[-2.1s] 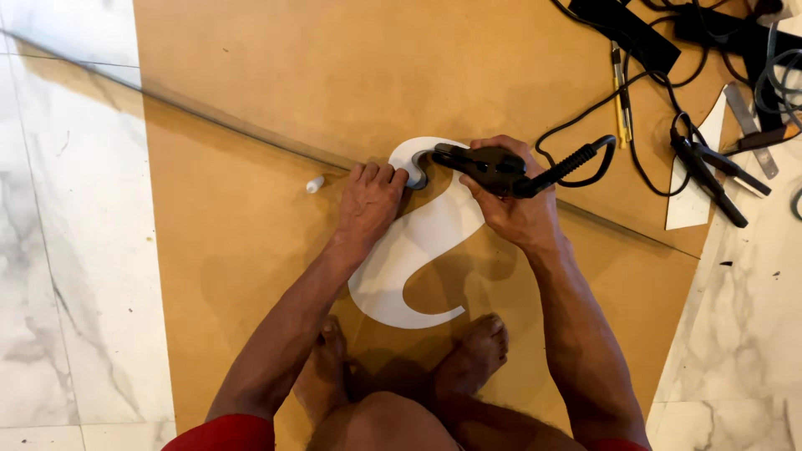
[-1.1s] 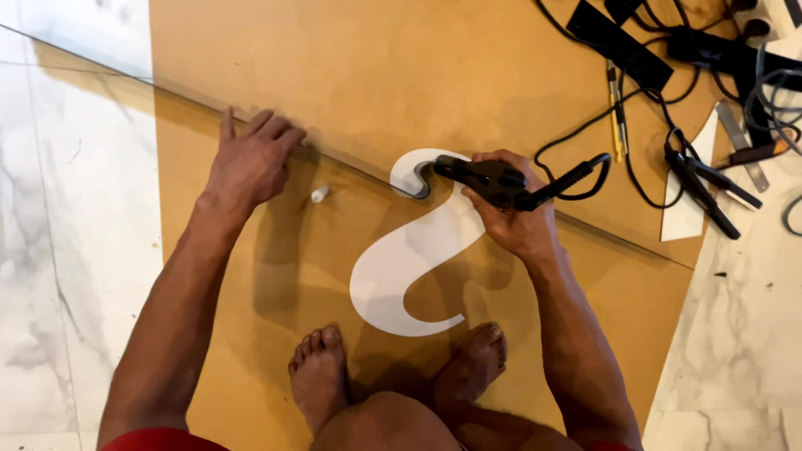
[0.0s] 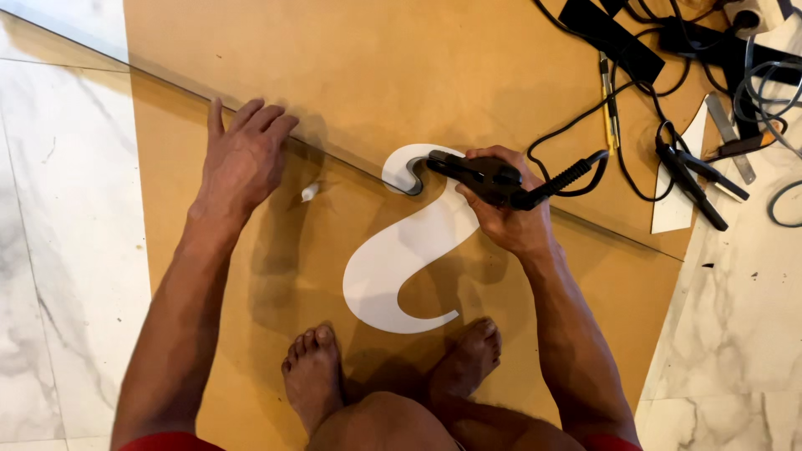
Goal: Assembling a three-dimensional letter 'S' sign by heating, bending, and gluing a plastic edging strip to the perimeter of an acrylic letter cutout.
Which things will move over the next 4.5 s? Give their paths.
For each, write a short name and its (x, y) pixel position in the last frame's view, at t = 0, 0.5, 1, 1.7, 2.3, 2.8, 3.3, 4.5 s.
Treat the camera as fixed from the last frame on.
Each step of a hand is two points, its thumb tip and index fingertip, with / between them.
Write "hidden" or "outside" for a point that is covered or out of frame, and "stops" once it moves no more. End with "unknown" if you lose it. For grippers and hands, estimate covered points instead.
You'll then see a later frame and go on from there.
white acrylic letter S cutout: (414, 241) (414, 241) (423, 236) (428, 229) (430, 228) (434, 229) (434, 229) (429, 236)
large black hair straightener: (481, 175) (479, 178) (479, 177) (473, 161) (473, 160) (476, 163) stops
left hand: (277, 151)/(290, 127) (424, 290)/(424, 265) (429, 284)/(410, 237) (443, 274)/(418, 231) (437, 289)/(421, 234) (445, 290)/(430, 239) (446, 286)/(432, 239) (414, 162)/(408, 141)
right hand: (456, 181)/(475, 153) (457, 183)/(476, 155) (456, 179)/(470, 153) (451, 166)/(461, 134) (453, 165)/(464, 133) (452, 167)/(462, 134) (453, 166)/(461, 136) (459, 173)/(467, 142)

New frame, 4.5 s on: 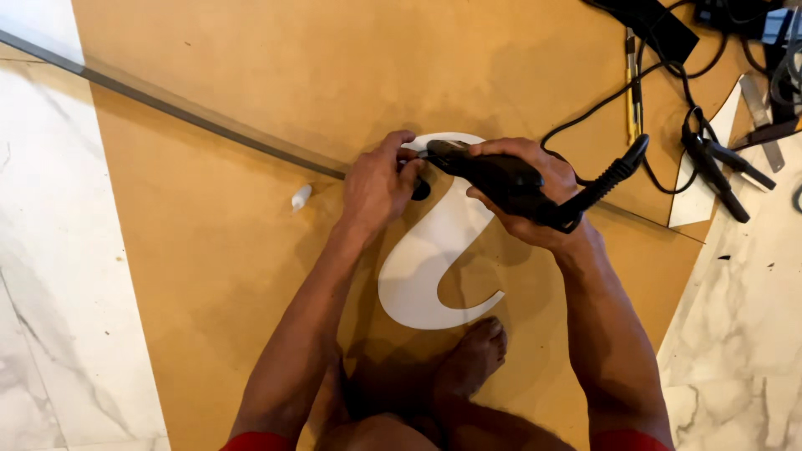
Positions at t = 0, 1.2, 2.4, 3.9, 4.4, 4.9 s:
large black hair straightener: (497, 179) (514, 176) (520, 174) (505, 175) (515, 190) (505, 174)
right hand: (474, 186)/(485, 152) (478, 188)/(505, 144) (486, 181)/(514, 144) (459, 185)/(486, 151) (465, 200)/(493, 161) (458, 185)/(484, 152)

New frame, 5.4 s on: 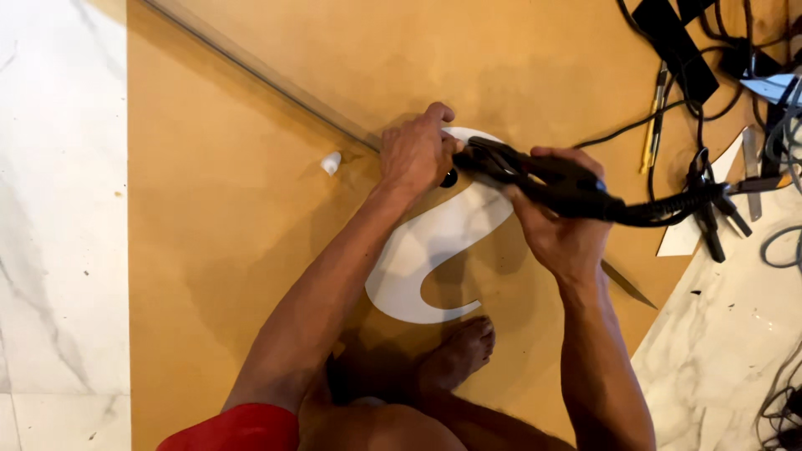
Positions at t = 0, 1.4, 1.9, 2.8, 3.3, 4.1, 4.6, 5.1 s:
white acrylic letter S cutout: (441, 231) (441, 231) (458, 217) (450, 220) (460, 212) (428, 228) (428, 228) (443, 217)
long black plastic edging strip: (365, 144) (365, 140) (380, 148) (380, 148) (380, 148) (380, 148) (380, 151) (384, 146)
large black hair straightener: (545, 179) (559, 195) (598, 68) outside stops
yellow utility knife: (654, 119) (654, 119) (664, 111) (680, 100) (634, 143) (537, 180) (533, 163) (528, 149)
left hand: (458, 141)/(450, 118) (462, 152)/(459, 135) (468, 248)/(466, 234) (471, 254)/(475, 231) (487, 236)/(495, 215) (498, 216)/(496, 196) (519, 186)/(501, 195) (507, 207)/(505, 198)
right hand: (510, 184)/(557, 152) (526, 192)/(570, 155) outside (661, 142)/(683, 121) (635, 169)/(647, 161) (534, 189)/(536, 171) (528, 179)/(526, 150) (524, 155)/(510, 140)

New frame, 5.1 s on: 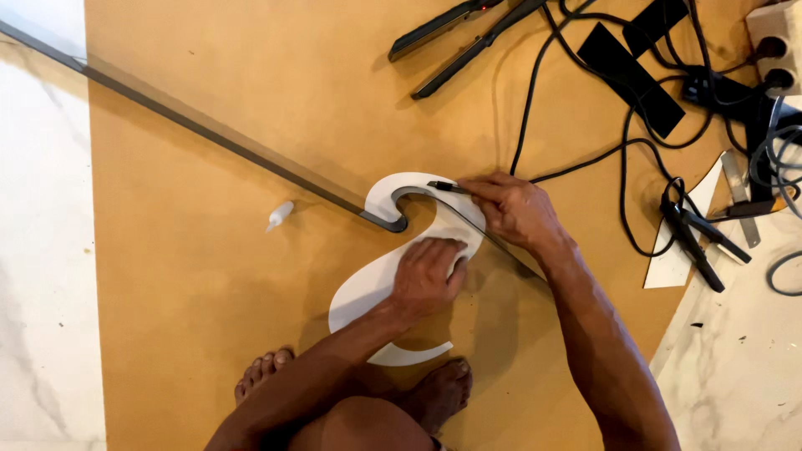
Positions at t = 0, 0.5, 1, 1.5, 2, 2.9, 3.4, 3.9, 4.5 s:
yellow utility knife: (479, 193) (482, 190) (490, 184) (488, 182) (486, 184) (511, 173) (502, 161) (493, 159) (482, 133)
left hand: (461, 251)/(459, 242) (455, 269)/(466, 246) (460, 266)/(468, 242) (459, 264)/(467, 240) (458, 260)/(461, 243) stops
right hand: (474, 199)/(460, 185) (469, 191)/(457, 184) (483, 192)/(470, 179) (471, 188)/(467, 185) (472, 193)/(452, 186) (485, 181)/(483, 187) (479, 170)/(469, 180) (468, 168)/(457, 179) (461, 143)/(460, 162)

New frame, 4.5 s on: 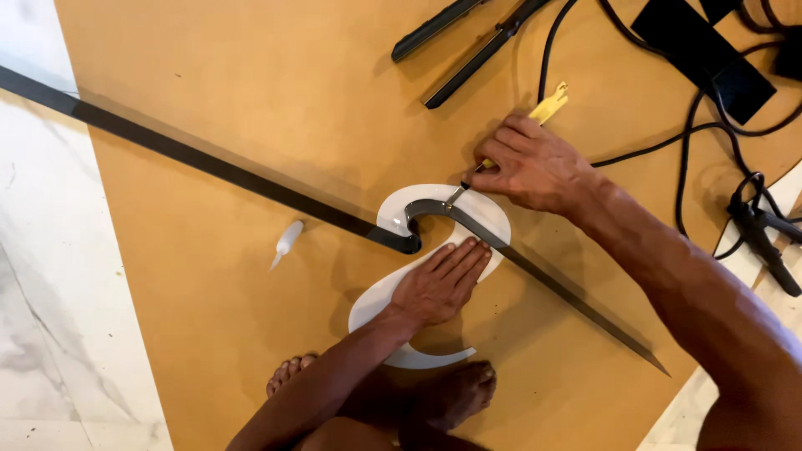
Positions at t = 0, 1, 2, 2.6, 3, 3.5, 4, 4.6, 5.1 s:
white acrylic letter S cutout: (427, 266) (426, 261) (427, 263) (428, 265) (430, 264) (428, 267) (428, 273) (424, 292) (429, 292)
yellow utility knife: (508, 144) (490, 126) (486, 127) (491, 131) (499, 135) (542, 107) (534, 92) stops
left hand: (475, 279)/(490, 252) (473, 276)/(488, 251) (475, 283)/(492, 259) (476, 282)/(495, 257) (475, 283)/(495, 259) (467, 284)/(491, 258) (477, 287)/(485, 268) (476, 299)/(461, 297) (441, 231)/(444, 205)
right hand: (482, 155)/(482, 174) (469, 158)/(464, 167) (461, 159)/(462, 169) (453, 166)/(466, 173) (452, 175)/(467, 174) (521, 155)/(492, 158) (474, 240)/(486, 215) (474, 239)/(482, 232) (475, 239)/(486, 239)

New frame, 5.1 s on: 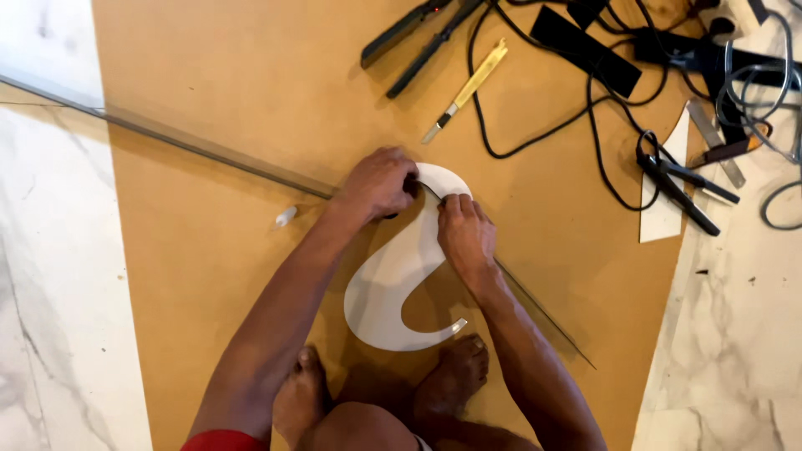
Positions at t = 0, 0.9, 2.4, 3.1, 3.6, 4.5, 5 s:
white acrylic letter S cutout: (409, 257) (416, 249) (432, 249) stops
long black plastic edging strip: (322, 194) (332, 197) (342, 209) (343, 212) (345, 211) (348, 212) (339, 207)
left hand: (411, 200)/(411, 180) (399, 260)/(393, 234) (438, 288)/(416, 254) (444, 303)/(438, 264) (445, 301)/(438, 263) (436, 271)/(432, 259) (432, 181)/(437, 175)

